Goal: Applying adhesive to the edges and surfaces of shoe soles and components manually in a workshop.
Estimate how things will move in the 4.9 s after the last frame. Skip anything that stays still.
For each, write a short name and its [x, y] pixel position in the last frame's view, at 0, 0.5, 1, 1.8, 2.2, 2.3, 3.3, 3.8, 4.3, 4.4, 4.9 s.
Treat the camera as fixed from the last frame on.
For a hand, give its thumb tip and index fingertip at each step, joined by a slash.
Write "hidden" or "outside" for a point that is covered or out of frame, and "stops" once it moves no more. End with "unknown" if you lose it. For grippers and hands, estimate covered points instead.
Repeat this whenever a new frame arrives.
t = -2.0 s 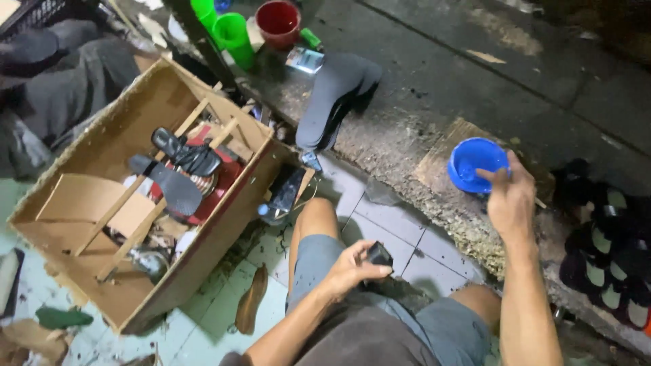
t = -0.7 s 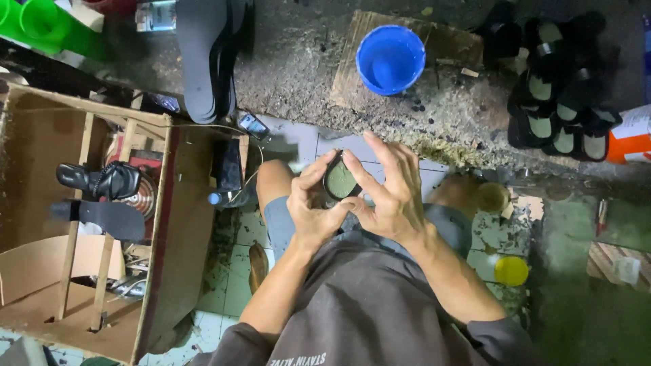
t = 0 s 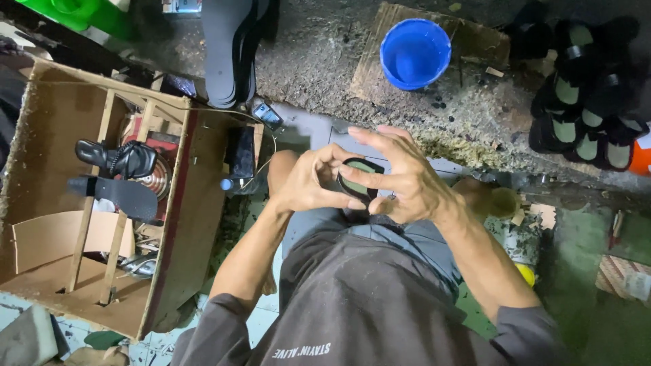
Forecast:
black heel block with green inside: [358, 178] [355, 167] [363, 178] [418, 183] [420, 190] [422, 192] [399, 186] [397, 187] [386, 187] stops
flat black shoe sole: [224, 41] [224, 41] [224, 41] [224, 41] [224, 35] [256, 112] [412, 209] [410, 209] [397, 207] stops
left hand: [355, 205]/[359, 162] [348, 190]/[367, 163] [348, 155]/[361, 178] [291, 120]/[278, 86] [248, 126]/[246, 105] [272, 154]/[268, 141] [405, 202]/[398, 170] [402, 196]/[399, 176] [397, 194]/[392, 184] stops
right hand: [376, 222]/[340, 178] [442, 253]/[378, 231] [353, 206]/[344, 160] [400, 202]/[442, 138] [412, 206]/[450, 154] [410, 209]/[460, 159] [397, 201]/[435, 186] [394, 200]/[429, 184] [383, 201]/[414, 181] stops

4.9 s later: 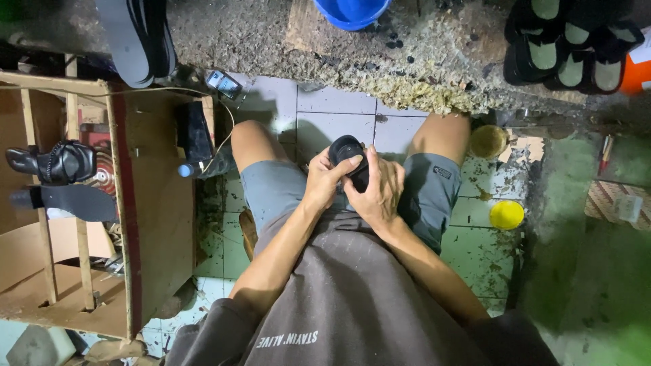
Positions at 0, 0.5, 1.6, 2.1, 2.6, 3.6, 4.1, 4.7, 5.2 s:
black heel block with green inside: [347, 154] [348, 154] [352, 142] [356, 141] [354, 140] hidden hidden hidden hidden
black heel block with green inside: hidden hidden hidden hidden hidden hidden hidden [369, 92] [302, 164]
left hand: [359, 158]/[353, 151] [363, 162]/[354, 156] [366, 153]/[359, 140] [372, 151]/[363, 140] [371, 150]/[361, 139] [368, 185]/[378, 170] [332, 182]/[335, 172] [340, 161]/[335, 139] [312, 164]/[307, 147]
right hand: [347, 171]/[372, 146] [350, 171]/[377, 145] [349, 180]/[398, 150] stops

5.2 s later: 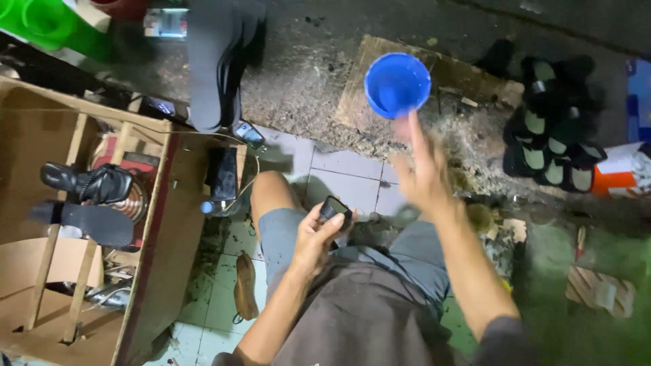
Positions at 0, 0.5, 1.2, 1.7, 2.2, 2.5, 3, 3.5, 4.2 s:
black heel block with green inside: [335, 213] [333, 206] [353, 192] [356, 198] [355, 216] [338, 189] [328, 191] [346, 194] [353, 205]
left hand: [345, 215]/[340, 200] [345, 222]/[327, 194] [368, 217]/[338, 186] [366, 222]/[351, 179] [353, 241]/[361, 202] [322, 188]/[347, 168] [309, 170]/[330, 172] [328, 171]/[346, 183] [352, 180]/[362, 206]
right hand: [395, 151]/[413, 113] [435, 83]/[407, 108] [349, 218]/[357, 171] [357, 242]/[343, 193] [399, 248]/[350, 228] [415, 122]/[395, 112] [421, 123]/[403, 115] [346, 232]/[336, 185] [381, 266]/[356, 233]

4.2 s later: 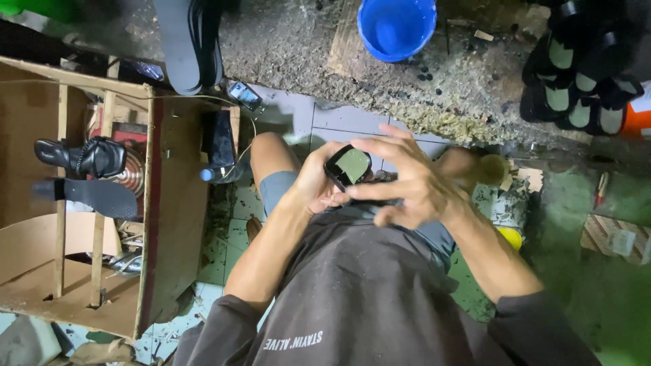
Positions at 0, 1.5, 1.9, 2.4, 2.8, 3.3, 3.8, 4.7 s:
black heel block with green inside: [350, 167] [411, 164] [445, 169] [410, 175] [389, 165] [388, 166] [379, 165] [371, 164]
flat black shoe sole: [176, 37] [171, 19] [393, 218] [421, 188] [423, 192] [423, 191] [412, 188] [399, 187]
left hand: [348, 139]/[359, 167] [215, 121]/[207, 82] [337, 161]/[341, 154] [391, 168]/[387, 142] [394, 179]/[384, 147] [394, 174]/[388, 152] [390, 169]/[384, 158] [383, 165]/[376, 162]
right hand: [378, 231]/[351, 198] [409, 184]/[436, 126] [439, 190]/[477, 145] [391, 185]/[448, 168] [395, 179]/[425, 160] [395, 177]/[422, 160] [379, 177]/[410, 158] [371, 179]/[400, 158]

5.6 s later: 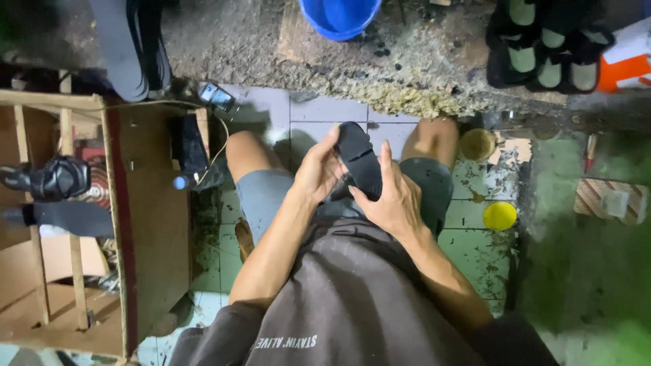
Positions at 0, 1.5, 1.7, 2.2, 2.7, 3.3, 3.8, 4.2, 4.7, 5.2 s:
black heel block with green inside: hidden hidden hidden hidden [311, 166] [282, 162] [287, 142] [295, 146] [307, 159] [291, 137]
left hand: [336, 130]/[352, 131] [337, 165]/[341, 164] [335, 168]/[339, 166] [339, 169]/[343, 168] [322, 163]/[316, 148] [297, 174]/[272, 148] [312, 162]/[270, 141] [317, 169]/[279, 138] [310, 188]/[300, 142] [265, 142]/[296, 119]
right hand: [350, 188]/[383, 141] outside [561, 26]/outside [526, 30]/outside [318, 183]/[320, 123] outside [288, 173]/[280, 130] [296, 179]/[284, 129] [319, 191]/[279, 166] [375, 183]/[319, 171]

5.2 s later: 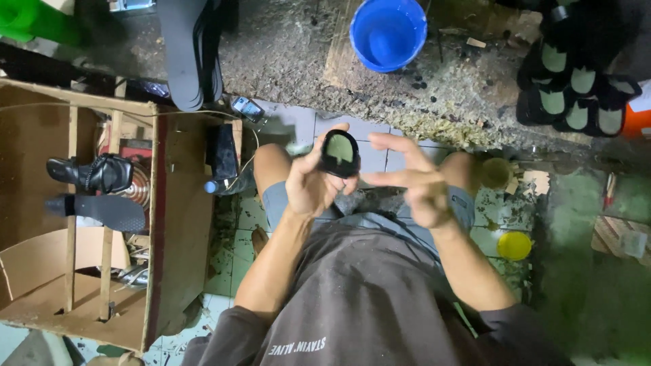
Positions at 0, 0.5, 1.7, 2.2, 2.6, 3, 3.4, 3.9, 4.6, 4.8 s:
black heel block with green inside: [340, 154] [351, 168] [343, 164] [369, 169] [394, 169] [424, 161] [413, 170] [390, 174] [382, 174] [379, 174]
flat black shoe sole: [180, 45] [180, 45] [180, 45] [180, 45] [176, 34] [343, 201] [403, 207] [407, 201] [396, 198] [392, 197]
left hand: [318, 156]/[345, 137] [332, 146]/[354, 169] [321, 142]/[349, 151] [331, 138]/[340, 137] [209, 129]/[196, 88] [310, 173]/[318, 159] [385, 162]/[389, 152] [398, 188]/[390, 156] [386, 178]/[383, 162] [388, 181]/[380, 167]
right hand: [424, 202]/[368, 187] [341, 204]/[333, 153] [345, 227]/[342, 179] [364, 191]/[406, 122] [393, 189]/[429, 128] [439, 178]/[456, 128] [406, 189]/[462, 159] [393, 190]/[427, 174] [380, 190]/[413, 170] [377, 189]/[408, 169]

